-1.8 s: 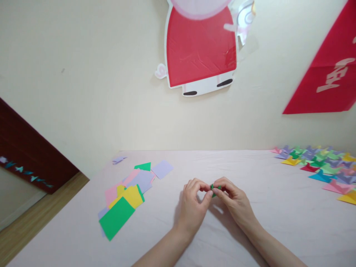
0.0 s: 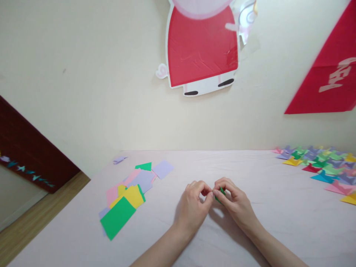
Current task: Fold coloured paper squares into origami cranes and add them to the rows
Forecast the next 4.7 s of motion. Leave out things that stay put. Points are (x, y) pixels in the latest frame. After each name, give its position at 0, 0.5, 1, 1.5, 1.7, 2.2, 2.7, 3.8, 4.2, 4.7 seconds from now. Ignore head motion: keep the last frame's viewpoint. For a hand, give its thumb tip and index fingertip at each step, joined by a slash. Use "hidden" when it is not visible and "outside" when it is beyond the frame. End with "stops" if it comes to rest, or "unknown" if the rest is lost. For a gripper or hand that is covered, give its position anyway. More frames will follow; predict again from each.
green origami crane: (219, 193) (212, 190) (209, 190) (212, 190) (212, 189) (212, 185) (211, 185) (212, 194) stops
left hand: (211, 193)/(211, 198) (209, 189)/(207, 194) (206, 185)/(202, 193) (211, 190)/(206, 195) (211, 190)/(207, 195) (210, 188)/(208, 190) (209, 191)/(204, 190) (217, 201)/(211, 205) stops
right hand: (214, 190)/(216, 195) (216, 186)/(215, 179) (214, 192)/(210, 194) (213, 189)/(217, 193) (213, 189)/(218, 188) (214, 188)/(216, 190) (213, 189)/(220, 191) (214, 188)/(218, 199) (214, 189)/(219, 201) (218, 185)/(221, 196)

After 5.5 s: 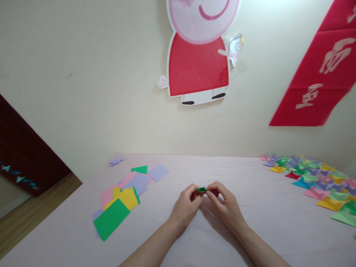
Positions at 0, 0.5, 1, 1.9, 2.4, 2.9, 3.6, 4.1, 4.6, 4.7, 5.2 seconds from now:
green origami crane: (201, 190) (202, 192) (204, 197) (204, 194) (265, 166) (282, 175) (285, 175) stops
left hand: (204, 195)/(205, 197) (203, 189)/(205, 197) (204, 196)/(204, 202) (203, 195)/(203, 203) (204, 195)/(207, 195) (203, 194)/(206, 194) (204, 195)/(207, 195) (195, 198)/(200, 195) (136, 183)/(129, 179) (137, 184)/(130, 180) (137, 183)/(133, 178)
right hand: (209, 191)/(208, 194) (207, 193)/(208, 198) (208, 192)/(210, 197) (207, 195)/(204, 198) (262, 167)/(266, 170) (286, 173)/(290, 179) (301, 159)/(302, 157) (205, 200)/(201, 196) (207, 198)/(202, 192) stops

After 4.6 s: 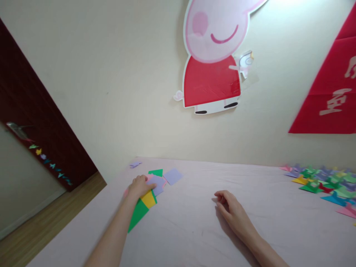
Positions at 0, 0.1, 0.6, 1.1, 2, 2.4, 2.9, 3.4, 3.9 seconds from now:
left hand: (153, 184)/(147, 180) (154, 185)/(147, 181) (153, 184)/(150, 180) (141, 196)/(140, 190) (139, 195)/(139, 192) (140, 184)/(137, 181) (138, 188)/(135, 184) (137, 190)/(135, 187) (138, 190)/(136, 188)

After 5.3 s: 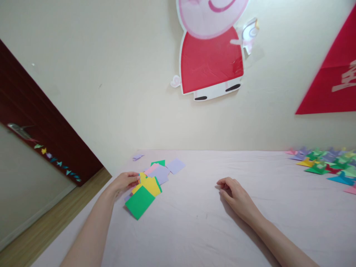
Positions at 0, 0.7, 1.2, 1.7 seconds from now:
pink paper square: (135, 184) (135, 183) (135, 181) (130, 166)
left hand: (143, 178)/(140, 179) (134, 185)/(133, 182) (138, 181)/(130, 183) (125, 165)/(124, 168)

